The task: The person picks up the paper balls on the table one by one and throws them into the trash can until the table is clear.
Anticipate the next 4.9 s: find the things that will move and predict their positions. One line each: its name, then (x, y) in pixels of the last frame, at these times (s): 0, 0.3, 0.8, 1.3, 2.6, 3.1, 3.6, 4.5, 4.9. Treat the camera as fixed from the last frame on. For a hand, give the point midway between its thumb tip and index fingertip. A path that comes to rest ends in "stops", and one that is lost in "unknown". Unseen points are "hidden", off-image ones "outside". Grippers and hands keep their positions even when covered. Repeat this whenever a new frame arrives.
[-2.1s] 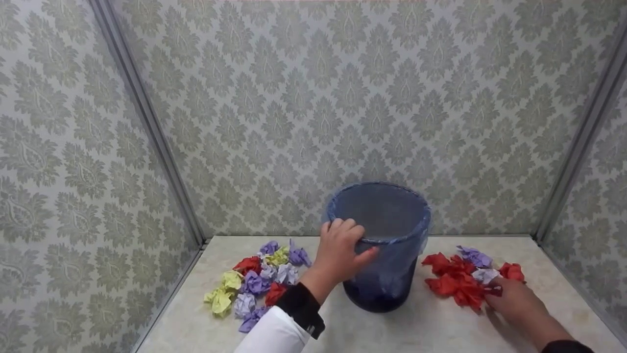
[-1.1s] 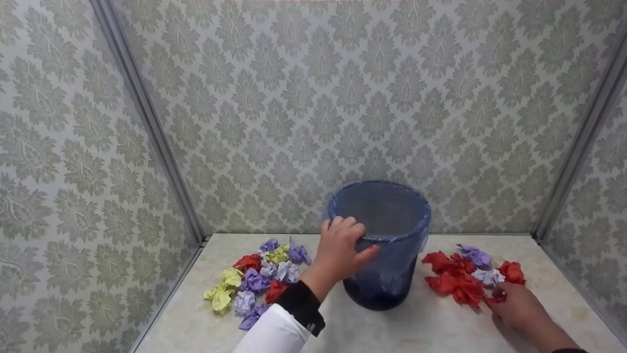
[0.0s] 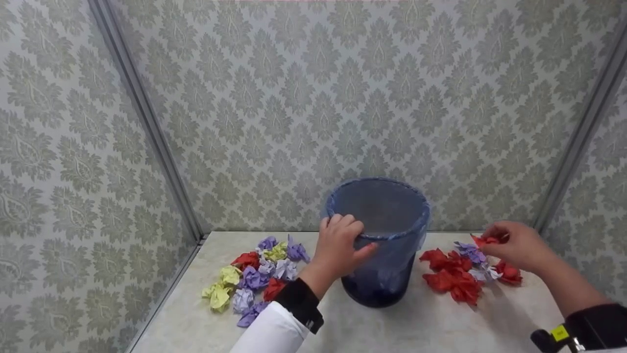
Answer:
red crumpled paper ball: (487, 240) (481, 212) (438, 184) (392, 185) hidden hidden hidden hidden hidden
red crumpled paper ball: (464, 287) (464, 287) (464, 287) (464, 287) (464, 287) (463, 285) (459, 292) (472, 271) (474, 243)
right hand: (473, 243) (467, 215) (427, 186) (380, 189) (444, 224) (453, 281) (452, 291) (465, 269) (466, 239)

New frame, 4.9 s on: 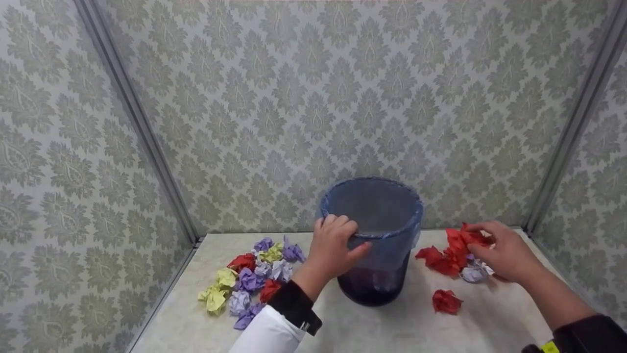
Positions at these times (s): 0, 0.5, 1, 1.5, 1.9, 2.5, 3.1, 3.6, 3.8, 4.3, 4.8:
red crumpled paper ball: (466, 240) (444, 196) (398, 186) (378, 207) hidden hidden hidden hidden hidden hidden hidden
red crumpled paper ball: (447, 302) (447, 302) (447, 302) (447, 302) (447, 302) (447, 302) (447, 303) (449, 306) (453, 311) (463, 300) (477, 253)
right hand: (459, 236) (441, 194) (394, 184) (372, 200) (391, 213) (430, 260) (439, 303) (444, 305) (447, 305) (462, 292) (478, 248)

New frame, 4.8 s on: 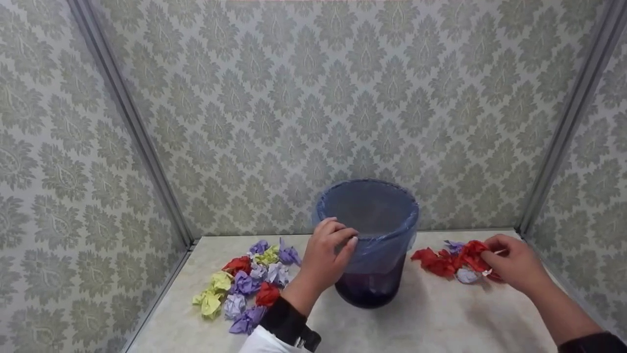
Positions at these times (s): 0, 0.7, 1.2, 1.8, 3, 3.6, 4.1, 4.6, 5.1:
red crumpled paper ball: (476, 256) (446, 186) (384, 180) (374, 217) hidden hidden hidden hidden hidden
pale lavender crumpled paper ball: (469, 276) (469, 276) (469, 276) (469, 276) (469, 276) (463, 274) (466, 275) (471, 279) (475, 246)
right hand: (473, 249) (444, 179) (383, 174) (372, 194) (458, 247) (456, 277) (458, 275) (460, 280) (464, 245)

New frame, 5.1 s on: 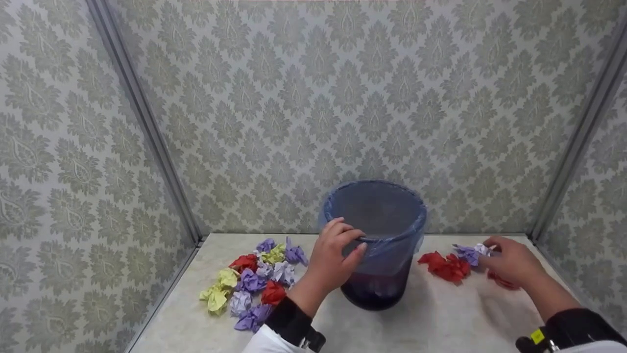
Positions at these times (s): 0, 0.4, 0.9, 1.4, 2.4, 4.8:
pale lavender crumpled paper ball: (484, 251) (476, 209) (442, 178) (384, 180) (369, 229) hidden
right hand: (473, 250) (464, 211) (428, 181) (376, 184) (363, 199) unknown

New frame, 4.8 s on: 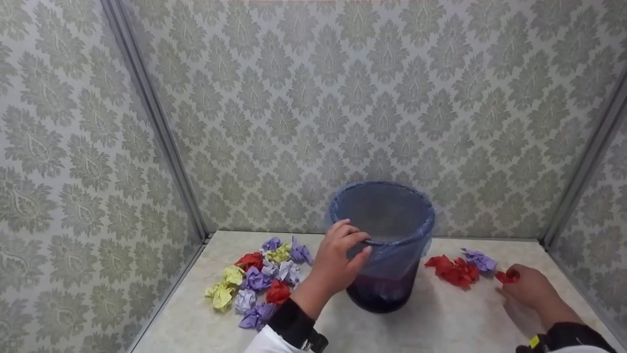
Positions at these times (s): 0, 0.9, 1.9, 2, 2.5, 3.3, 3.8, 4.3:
red crumpled paper ball: hidden (479, 183) (377, 196) (377, 198) (369, 235) stops

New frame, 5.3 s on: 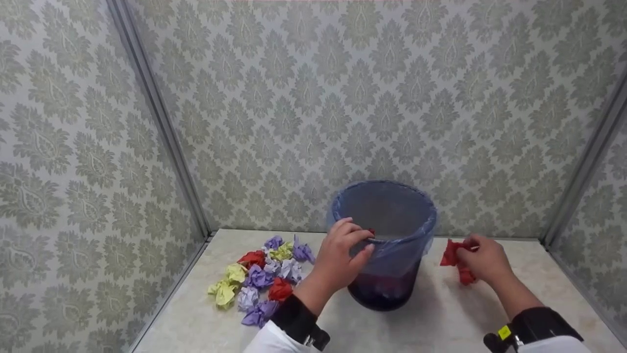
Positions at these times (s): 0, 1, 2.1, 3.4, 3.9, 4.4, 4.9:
red crumpled paper ball: (454, 253) (408, 180) hidden hidden hidden hidden hidden
red crumpled paper ball: (467, 275) (467, 275) (467, 275) (463, 276) (462, 285) (471, 266) (474, 205)
right hand: (454, 247) (407, 173) (424, 191) (452, 278) (454, 289) (458, 266) (466, 203)

